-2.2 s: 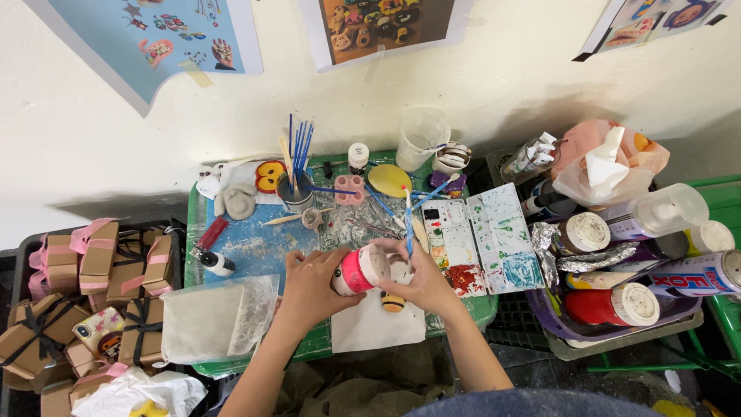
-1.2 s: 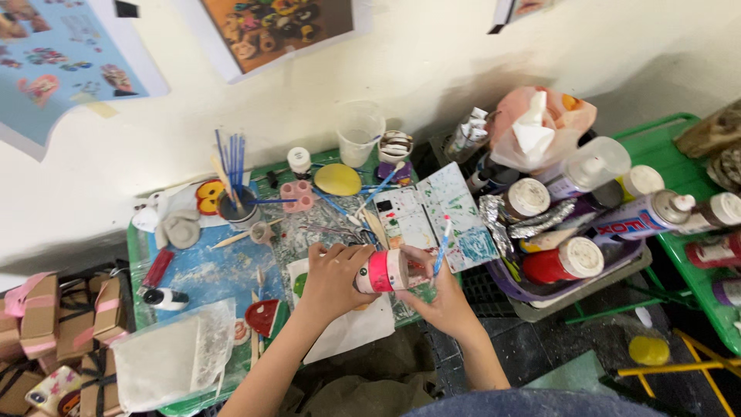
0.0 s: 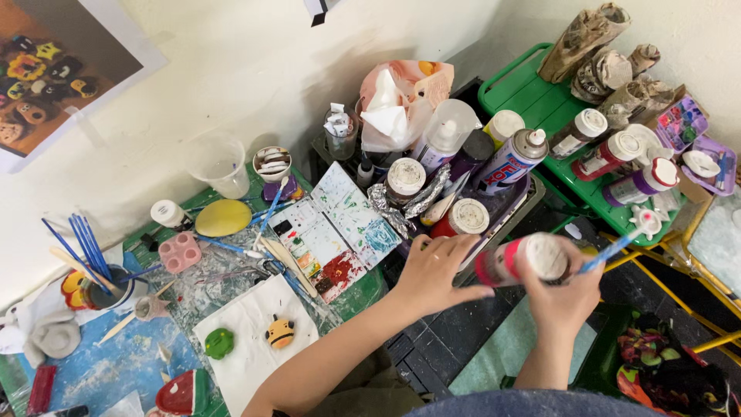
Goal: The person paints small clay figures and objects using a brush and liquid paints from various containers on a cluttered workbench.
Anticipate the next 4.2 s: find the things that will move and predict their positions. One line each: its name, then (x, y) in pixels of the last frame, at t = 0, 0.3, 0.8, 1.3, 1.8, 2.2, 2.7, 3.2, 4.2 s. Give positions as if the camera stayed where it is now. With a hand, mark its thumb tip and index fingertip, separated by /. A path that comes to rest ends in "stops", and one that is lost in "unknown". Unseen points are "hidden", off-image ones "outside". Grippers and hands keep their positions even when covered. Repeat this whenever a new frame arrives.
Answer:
pink paint jar with white lid: (521, 261) (519, 203) (515, 193) (505, 190) stops
blue paintbrush with red-stained tip: (614, 248) (570, 180) (561, 162) (533, 200) (390, 242) (316, 258) (192, 364) (155, 349) (126, 374)
small white paint bottle with black label: (171, 217) (171, 217) (171, 217) (171, 217) (171, 217) (171, 217) (171, 217) (173, 224) (195, 364)
white bottle cap: (164, 212) (164, 212) (164, 212) (164, 212) (164, 212) (164, 212) (164, 212) (168, 217) (209, 347)
left hand: (484, 297)/(474, 236) (456, 261)/(445, 263) (374, 267)/(374, 261) (340, 268)/(338, 249) (318, 291)/(315, 267) (206, 340)/(200, 324) (180, 367)/(186, 356) (169, 368)/(150, 350) (186, 367)/(189, 364)
right hand: (524, 256)/(574, 257) (500, 204)/(547, 199) (499, 193)/(533, 182) (479, 216)/(505, 208) (393, 259)/(391, 262) (332, 275)/(331, 268) (207, 369)/(201, 365) (173, 225)/(154, 205) (224, 311)/(221, 294)

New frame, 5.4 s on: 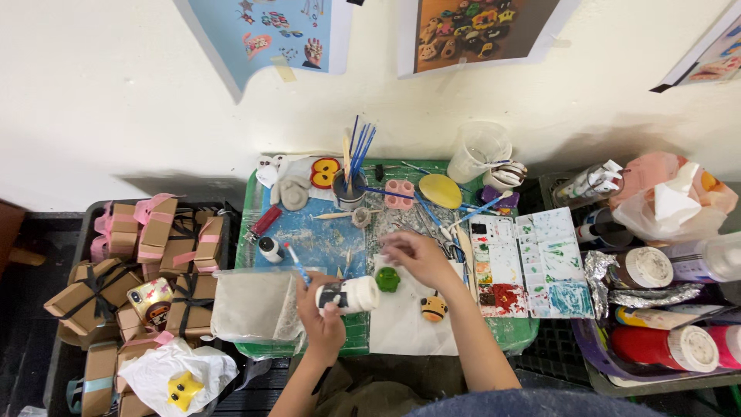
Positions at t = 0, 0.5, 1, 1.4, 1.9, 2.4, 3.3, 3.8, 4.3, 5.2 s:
blue paintbrush with red-stained tip: (298, 265) (328, 265) (313, 263) (312, 262) (268, 276) (328, 256) (366, 244) (378, 237) (378, 239) (376, 243)
small white paint bottle with black label: (345, 295) (369, 303) (357, 297) (355, 296) (320, 303) (368, 289) (392, 275) (402, 266) (409, 267) (404, 282)
white bottle cap: (366, 293) (391, 302) (377, 296) (377, 294) (343, 298) (390, 286) (411, 277) (420, 267) (429, 269) (424, 284)
left hand: (332, 299)/(337, 284) (362, 305)/(360, 290) (348, 299)/(346, 285) (346, 298)/(346, 284) (309, 309)/(311, 291) (367, 289)/(353, 278) (386, 266)/(383, 270) (406, 265)/(394, 257) (403, 258)/(400, 275) (389, 268)/(386, 276)
right hand: (388, 251)/(381, 240) (421, 234)/(419, 228) (402, 230)/(401, 223) (398, 226)/(401, 222) (298, 214)/(282, 190) (394, 281)/(390, 288) (422, 262)/(409, 263) (426, 247)/(415, 260) (436, 273)/(431, 257) (418, 301)/(422, 267)

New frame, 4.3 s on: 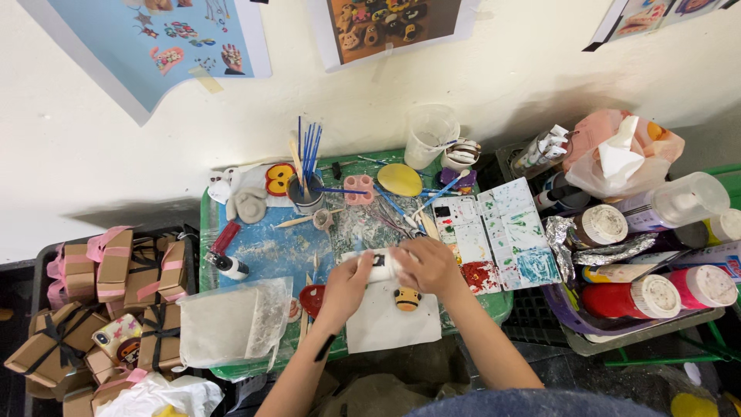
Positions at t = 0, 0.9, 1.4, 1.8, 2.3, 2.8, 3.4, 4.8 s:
blue paintbrush with red-stained tip: (341, 243) (341, 247) (349, 244) (342, 251) (343, 250) (337, 252) (333, 254) (322, 254)
small white paint bottle with black label: (377, 265) (374, 280) (369, 267) (354, 268) (356, 281) (352, 284) (348, 283) (338, 283)
white bottle cap: (396, 264) (393, 280) (411, 256) (384, 238) (386, 231) stops
left hand: (371, 257)/(372, 275) (357, 270)/(357, 278) (351, 256)/(361, 280) (334, 252)/(351, 278) (334, 266)/(350, 290) (329, 271)/(349, 289) (327, 269)/(351, 281) (314, 271)/(340, 283)
right hand: (400, 268)/(396, 252) (389, 298)/(388, 264) (404, 276)/(407, 244) (385, 250)/(385, 220) (453, 290)/(455, 284) (429, 289)/(427, 286) (422, 290)/(418, 289) (420, 214)/(419, 202)

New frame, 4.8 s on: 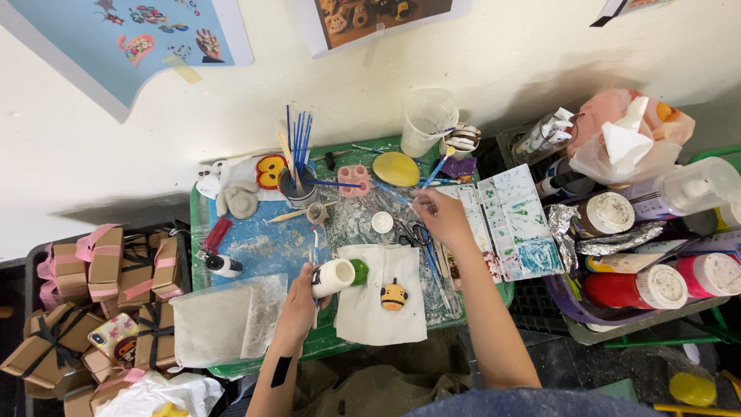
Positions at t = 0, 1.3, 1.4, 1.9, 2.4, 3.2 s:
light blue paintbrush: (393, 191) (371, 184) (368, 183) (372, 190) stops
right hand: (416, 205)/(415, 193) (391, 190)/(392, 187) (384, 191)/(386, 186) (463, 189)/(463, 182) (444, 188)/(444, 182) (437, 185)/(433, 175)

